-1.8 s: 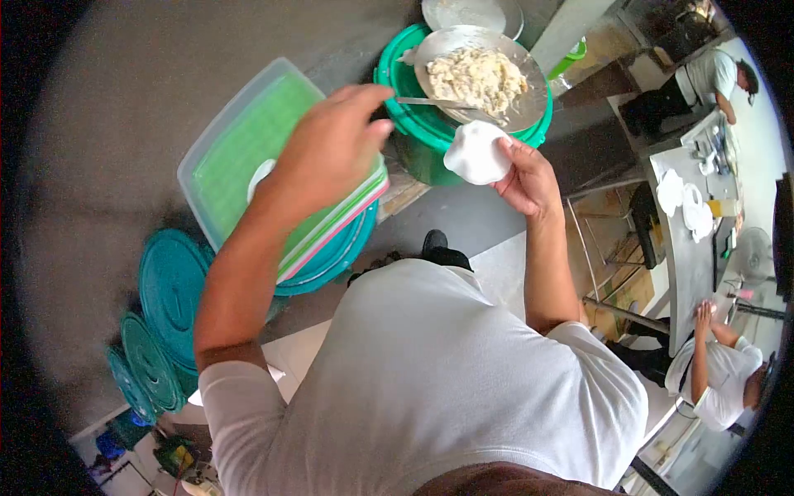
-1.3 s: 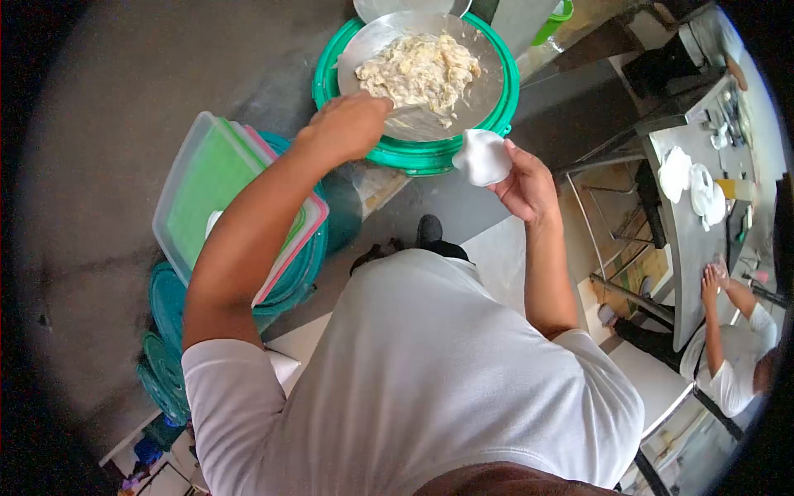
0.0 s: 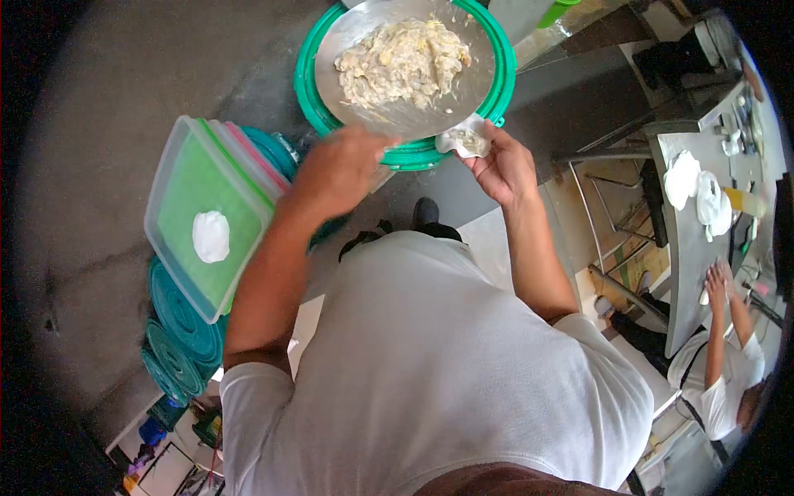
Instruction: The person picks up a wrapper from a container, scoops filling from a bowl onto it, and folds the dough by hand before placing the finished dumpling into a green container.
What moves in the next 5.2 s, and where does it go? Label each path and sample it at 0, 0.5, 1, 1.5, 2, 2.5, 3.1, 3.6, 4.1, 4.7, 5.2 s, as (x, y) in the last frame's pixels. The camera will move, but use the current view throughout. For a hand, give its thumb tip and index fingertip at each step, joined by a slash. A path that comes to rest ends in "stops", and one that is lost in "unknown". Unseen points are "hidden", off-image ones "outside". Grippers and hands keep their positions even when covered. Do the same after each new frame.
white dough wrapper (dumpling): (464, 138) (462, 140) (465, 145) (464, 144) (462, 146) (465, 146) (466, 142) (419, 123) (318, 140) (189, 305) (188, 338)
flat metal spatula: (419, 143) (400, 127) (381, 120) (386, 116) (419, 152) (439, 153) (425, 153) (313, 139) stops
left hand: (376, 150)/(392, 137) (370, 129)/(383, 122) (353, 125)/(368, 115) (358, 126)/(368, 117) (377, 168)/(393, 157) (384, 172)/(409, 157) (368, 168)/(388, 154) (387, 107)/(401, 103) (287, 178)/(296, 148) (207, 319)/(174, 287) (210, 347)/(179, 324)
right hand: (492, 118)/(472, 114) (495, 117)/(471, 112) (494, 123)/(470, 121) (493, 123)/(469, 120) (493, 122)/(468, 118) (502, 125)/(472, 123) (502, 120)/(471, 116) (448, 99)/(425, 90) (354, 167)/(338, 117) (215, 312)/(184, 243) (194, 333)/(182, 322)

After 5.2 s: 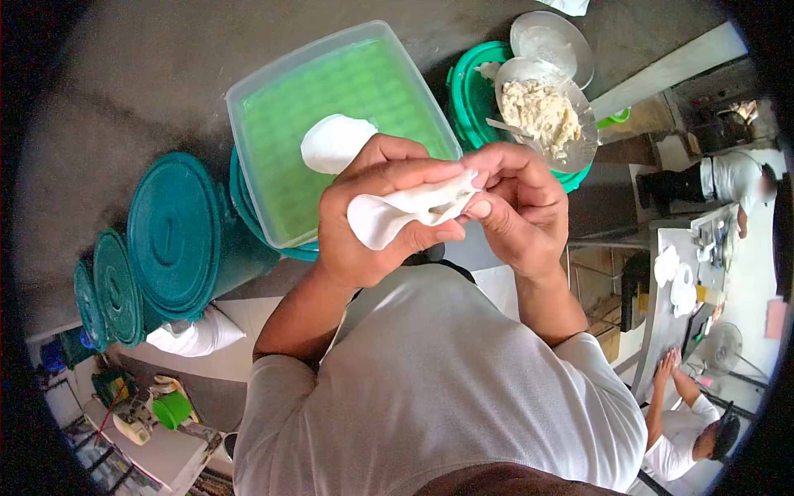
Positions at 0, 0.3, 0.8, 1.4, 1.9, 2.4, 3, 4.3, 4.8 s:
white dough wrapper (dumpling): (409, 208) (381, 216) (366, 224) (448, 196) (537, 162) (503, 142) (389, 155) (370, 43) (376, 40)
left hand: (463, 232)/(458, 173) (437, 249)/(417, 177) (405, 263)/(387, 190) (477, 219)/(465, 169) (548, 183)/(539, 144) (510, 157)/(501, 120) (394, 150)/(381, 128) (371, 45)/(364, 30) (373, 41)/(375, 25)
right hand: (471, 199)/(475, 173) (437, 209)/(437, 187) (406, 230)/(406, 211) (492, 208)/(492, 192) (556, 171)/(565, 155) (525, 145)/(527, 130) (413, 157)/(399, 134) (438, 133)/(449, 113) (443, 130)/(448, 110)

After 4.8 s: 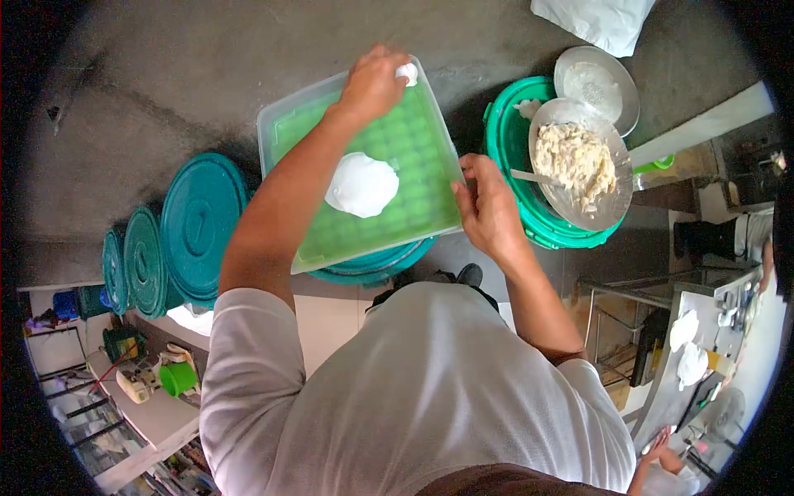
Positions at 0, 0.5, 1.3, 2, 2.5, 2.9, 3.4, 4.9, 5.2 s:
white dough wrapper (dumpling): (362, 185) (362, 185) (360, 183) (354, 170) (354, 165) (356, 159) (362, 147) (593, 265) (600, 260)
flat metal spatula: (533, 177) (533, 177) (533, 177) (533, 177) (533, 177) (533, 177) (533, 177) (586, 184) (589, 188)
left hand: (403, 76)/(406, 58) (376, 90)/(372, 67) (327, 169)/(331, 152) (346, 170)/(353, 153) (345, 162)/(351, 148) (340, 154)/(349, 136) (328, 146)/(338, 131) (569, 171)/(575, 169) (572, 177)/(582, 177)
right hand: (458, 183)/(466, 163) (459, 185)/(466, 165) (356, 162)/(354, 150) (356, 166)/(368, 160) (357, 163)/(365, 152) (358, 159)/(364, 149) (380, 141)/(374, 137) (623, 264)/(607, 250) (627, 260)/(613, 248)

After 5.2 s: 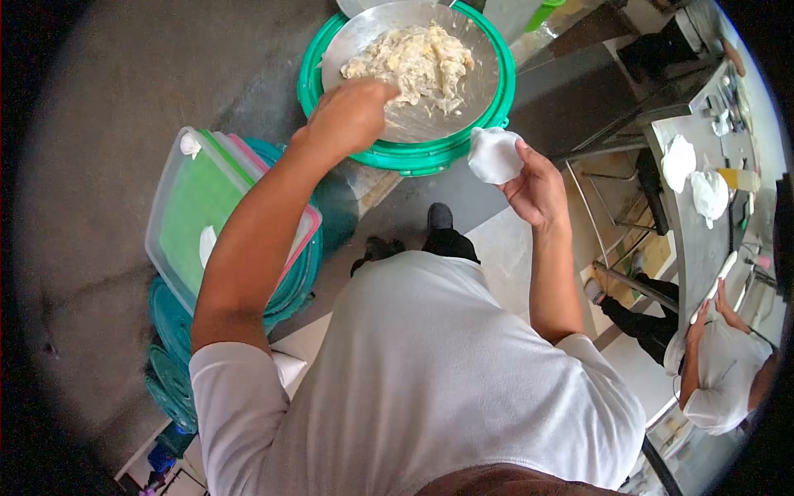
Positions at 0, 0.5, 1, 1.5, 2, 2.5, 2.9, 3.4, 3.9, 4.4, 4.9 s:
white dough wrapper (dumpling): (495, 155) (497, 146) (496, 139) (490, 136) (488, 131) (492, 141) (489, 137) (485, 138) (485, 139) (469, 133) (384, 125)
flat metal spatula: (407, 95) (416, 104) (427, 119) (415, 123) (464, 138) (412, 123) (417, 95) (407, 122) (449, 145) (386, 118) hidden
left hand: (373, 103)/(395, 89) (381, 110)/(400, 101) (398, 128)/(409, 118) (380, 129)/(391, 119) (417, 165)/(431, 148) (380, 133)/(392, 121) (380, 119)/(392, 106) (373, 131)/(382, 123) (390, 169)/(408, 151) (361, 128)/(365, 117) (344, 129)/(354, 115)
right hand: (523, 138)/(497, 134) (521, 127)/(498, 125) (519, 116)/(495, 117) (510, 110)/(486, 113) (511, 106)/(485, 107) (516, 115)/(492, 117) (510, 113)/(488, 114) (506, 111)/(483, 115) (511, 109)/(481, 113) (494, 102)/(466, 105) (408, 151)/(391, 104)

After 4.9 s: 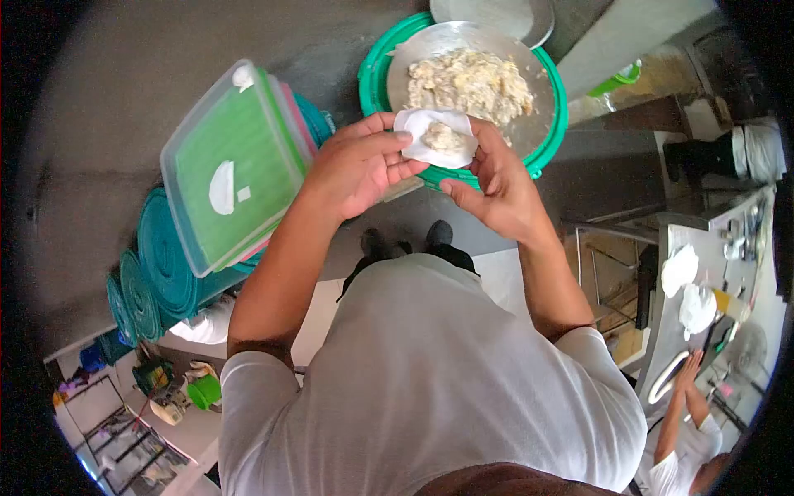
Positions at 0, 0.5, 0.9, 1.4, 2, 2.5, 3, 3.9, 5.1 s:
white dough wrapper (dumpling): (437, 138) (268, 220) (211, 245) (200, 269) (251, 237) (325, 185) (365, 128) (545, 101) (492, 72)
left hand: (400, 126)/(413, 116) (301, 252)/(267, 186) (226, 263)/(187, 222) (227, 275)/(183, 243) (278, 253)/(242, 211) (356, 196)/(317, 155) (378, 148)/(352, 108) (532, 95)/(529, 73) (504, 77)/(491, 46)
right hand: (449, 170)/(451, 122) (308, 244)/(304, 158) (242, 250)/(227, 207) (203, 268)/(188, 249) (267, 229)/(247, 210) (366, 172)/(350, 151) (392, 131)/(381, 109) (556, 97)/(558, 84) (507, 54)/(510, 75)

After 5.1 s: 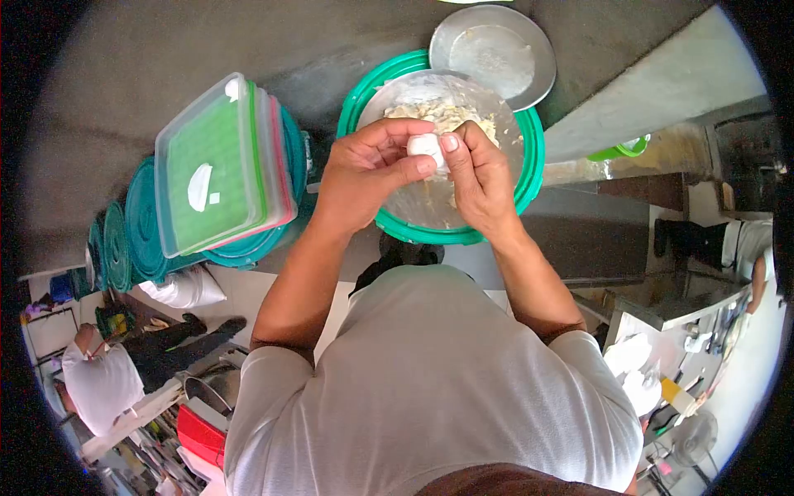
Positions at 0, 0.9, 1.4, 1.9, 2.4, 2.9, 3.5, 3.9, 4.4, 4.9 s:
white dough wrapper (dumpling): (427, 151) (214, 110) (231, 102) stops
white dough wrapper: (200, 187) (200, 187) (200, 187) (200, 187) (196, 190) (172, 176) (257, 160) (138, 221) hidden hidden
stack of clear, green and pink plastic containers: (218, 170) (218, 170) (218, 170) (218, 170) (218, 170) (218, 170) (218, 170) (217, 179) (246, 168) (243, 166)
left hand: (433, 161)/(433, 124) (215, 109)/(206, 97) (234, 104)/(225, 86) (228, 104)/(212, 96) (194, 179)/(188, 172) (180, 167)/(178, 153) (248, 151)/(251, 128) (132, 221)/(129, 213) (176, 210)/(179, 201) (181, 221)/(183, 211)
right hand: (446, 136)/(450, 154) (304, 139)/(312, 138) (263, 158)/(272, 152) (242, 167)/(254, 143) (240, 166)/(253, 143) (207, 169)/(222, 147) (285, 141)/(293, 130) (218, 182)/(250, 137) (237, 130)/(263, 126) (235, 120)/(255, 120)

